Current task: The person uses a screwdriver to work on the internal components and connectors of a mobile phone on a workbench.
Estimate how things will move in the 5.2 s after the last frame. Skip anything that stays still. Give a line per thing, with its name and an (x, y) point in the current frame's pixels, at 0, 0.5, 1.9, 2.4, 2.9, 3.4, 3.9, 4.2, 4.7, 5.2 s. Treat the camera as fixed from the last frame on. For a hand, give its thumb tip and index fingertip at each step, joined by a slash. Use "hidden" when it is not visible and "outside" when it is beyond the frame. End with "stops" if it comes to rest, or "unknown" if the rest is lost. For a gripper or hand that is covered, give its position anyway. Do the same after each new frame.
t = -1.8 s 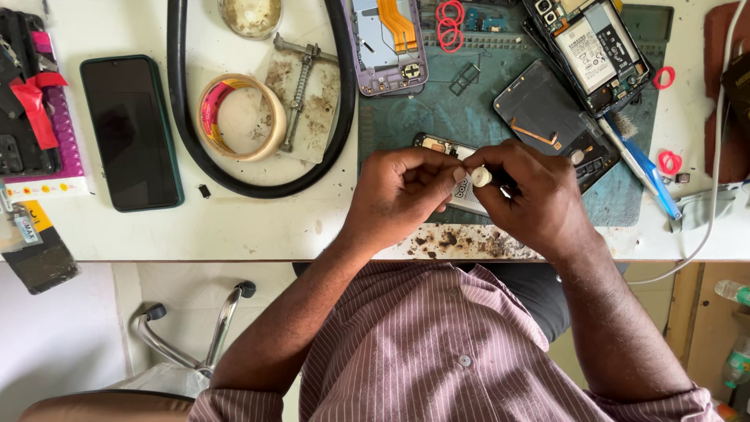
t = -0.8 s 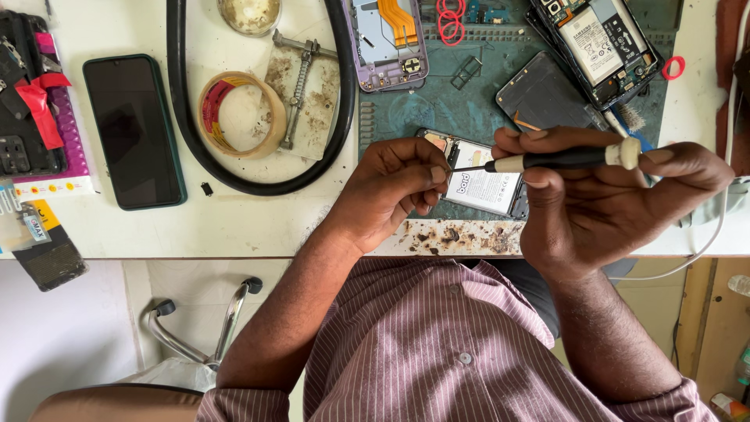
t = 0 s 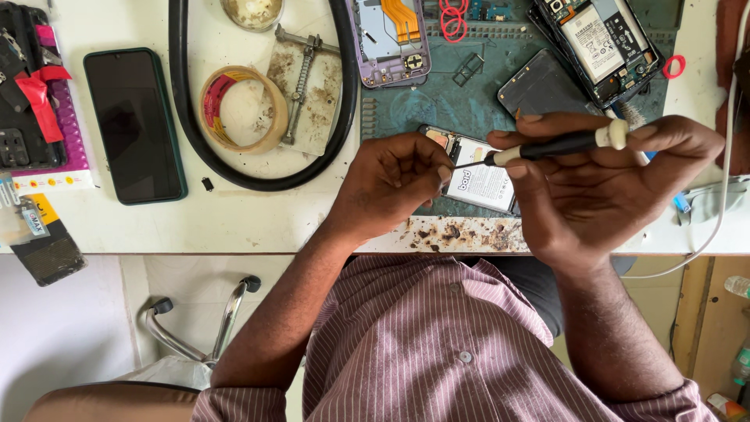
black and white precision screwdriver: (551, 147) (518, 137) (460, 193) (485, 154) (481, 147) (480, 149) (481, 147) (481, 145) (483, 142) (534, 122)
left hand: (445, 179)/(449, 173) (445, 167)/(443, 159) (443, 180)/(442, 156) (429, 151)/(436, 134) (409, 129)/(422, 112) (406, 130)/(421, 113) (420, 143)/(425, 114) (420, 139)/(426, 113) (417, 140)/(423, 112) (442, 149)/(427, 87)
right hand: (523, 153)/(621, 134) (497, 147)/(579, 123) (441, 187)/(473, 203) (457, 160)/(513, 141) (453, 158)/(506, 133) (452, 157)/(503, 137) (457, 158)/(506, 136) (465, 156)/(507, 134) (460, 154)/(514, 129) (515, 122)/(586, 117)

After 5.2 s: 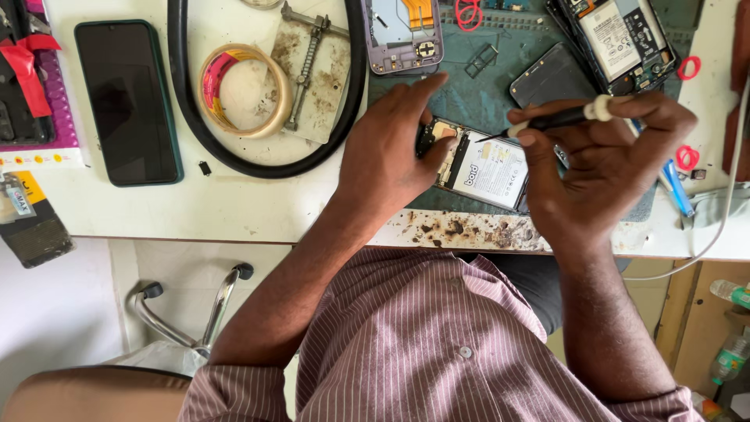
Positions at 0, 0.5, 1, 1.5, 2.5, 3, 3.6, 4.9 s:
black and white precision screwdriver: (553, 120) (554, 128) (543, 145) (496, 169) (460, 200) (590, 145) (618, 180) (592, 158)
left hand: (451, 144)/(439, 77) (458, 143)/(438, 101) (444, 169)/(444, 106) (449, 168)/(447, 106) (448, 173)/(440, 114) (449, 158)/(452, 107) (478, 215)/(504, 147) (461, 202)/(481, 139)
right hand: (532, 119)/(610, 117) (530, 132)/(609, 124) (526, 148)/(603, 132) (478, 179)/(536, 161) (460, 199)/(476, 203) (587, 149)/(676, 113) (585, 172)/(590, 155) (578, 160)/(572, 147)

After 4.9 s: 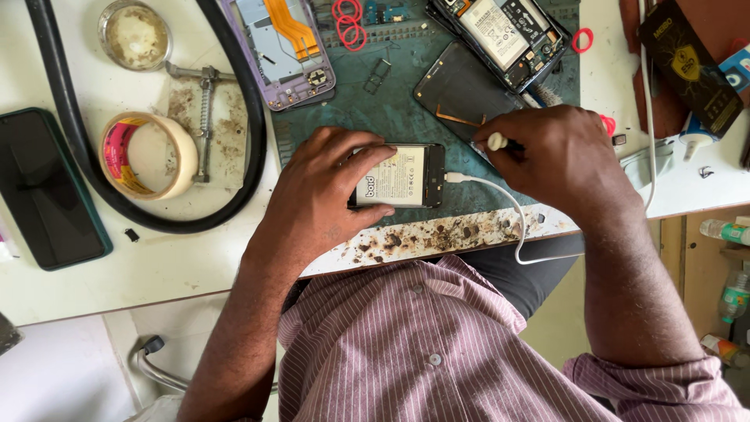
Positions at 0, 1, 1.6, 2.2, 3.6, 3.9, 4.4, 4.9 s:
black and white precision screwdriver: (504, 144) (503, 147) (477, 181) (559, 153) (545, 163) (514, 156) (513, 134) (475, 131)
left hand: (386, 215)/(385, 153) (407, 166)/(405, 148) (434, 184)/(436, 180) (431, 178)/(438, 183) (435, 186)/(445, 194) (424, 178)/(438, 186) (425, 168)/(428, 159) (433, 171)/(426, 139)
right hand: (491, 149)/(483, 137) (488, 153)/(487, 139) (455, 186)/(456, 170) (560, 153)/(641, 130) (528, 162)/(631, 128) (496, 156)/(588, 129) (491, 147)/(586, 122) (460, 151)/(507, 126)

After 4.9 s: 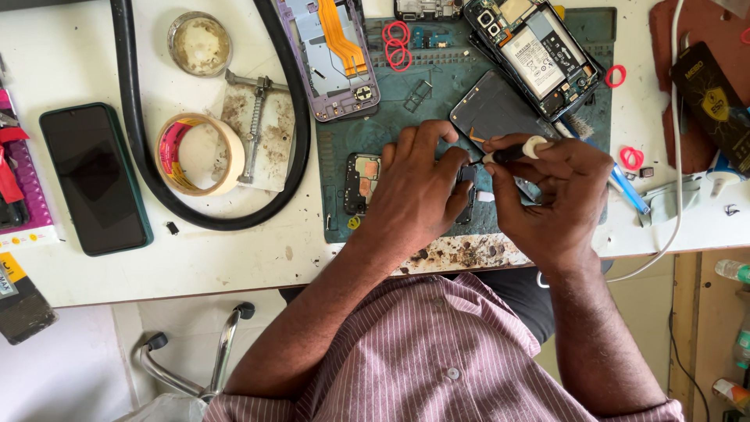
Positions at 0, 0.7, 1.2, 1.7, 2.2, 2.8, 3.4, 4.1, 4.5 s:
black and white precision screwdriver: (512, 152) (505, 148) (506, 153) (498, 154) (503, 146) (515, 159) (616, 120) (533, 159) (531, 194)
left hand: (464, 187)/(460, 157) (462, 188)/(458, 160) (461, 188)/(457, 156) (463, 181)/(456, 142) (461, 183)/(456, 150) (462, 184)/(454, 158) (434, 208)/(436, 145) (412, 226)/(417, 158) (457, 209)/(456, 179)
right hand: (495, 170)/(546, 150) (490, 162)/(541, 144) (476, 161)/(538, 134) (467, 168)/(527, 143) (489, 161)/(536, 138) (480, 166)/(554, 146) (602, 138)/(625, 104) (523, 163)/(528, 154) (496, 190)/(502, 188)

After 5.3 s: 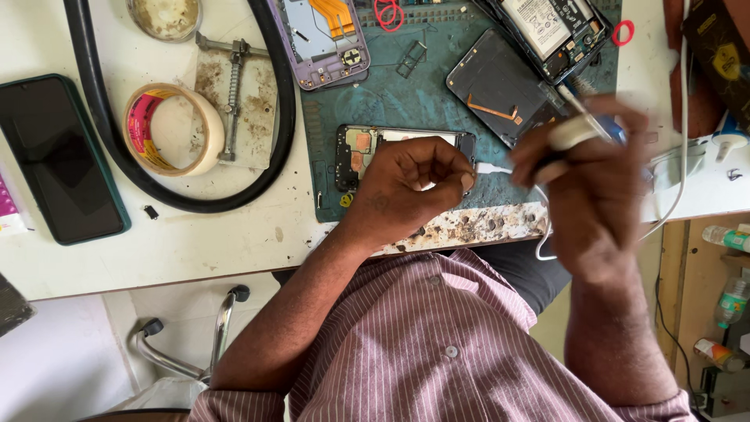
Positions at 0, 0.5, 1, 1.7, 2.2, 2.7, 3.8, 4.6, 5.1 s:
black and white precision screwdriver: (562, 147) (595, 141) (597, 150) (597, 157) (583, 159) (558, 155) (499, 166) (500, 168) (506, 171)
left hand: (467, 185)/(469, 179) (466, 187)/(467, 178) (469, 188)/(470, 180) (470, 190)/(471, 180) (468, 188)/(473, 182) (467, 175)/(469, 167) (455, 190)/(459, 155) (439, 189)/(453, 160) (444, 198)/(456, 168)
right hand: (553, 163)/(584, 99) (577, 135)/(719, 89) (574, 141)/(718, 101) (574, 143)/(676, 104) (531, 163)/(646, 139) (530, 161)/(621, 149) (478, 179)/(536, 160) (473, 174)/(532, 159) (480, 175)/(540, 162)

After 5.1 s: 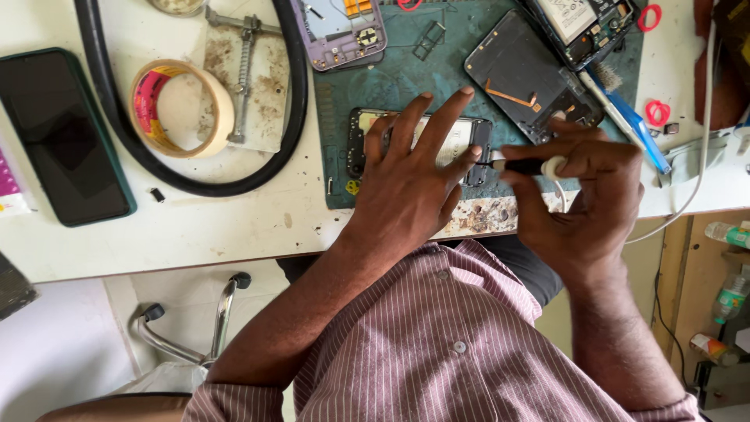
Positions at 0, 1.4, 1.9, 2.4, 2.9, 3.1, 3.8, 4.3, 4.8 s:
black and white precision screwdriver: (527, 166) (518, 167) (525, 169) (611, 129) (576, 138) (562, 133) (540, 169) (508, 146) (502, 148)
left hand: (456, 191)/(469, 161) (434, 179)/(446, 143) (442, 201)/(446, 108) (441, 199)/(444, 111) stops
right hand: (498, 170)/(566, 159) (491, 167)/(552, 161) (500, 171)/(561, 161) (541, 147)/(618, 121) (543, 139)/(544, 122) (540, 133)/(548, 125) (527, 164)/(526, 156) (515, 145)/(500, 143) (509, 151)/(497, 145)

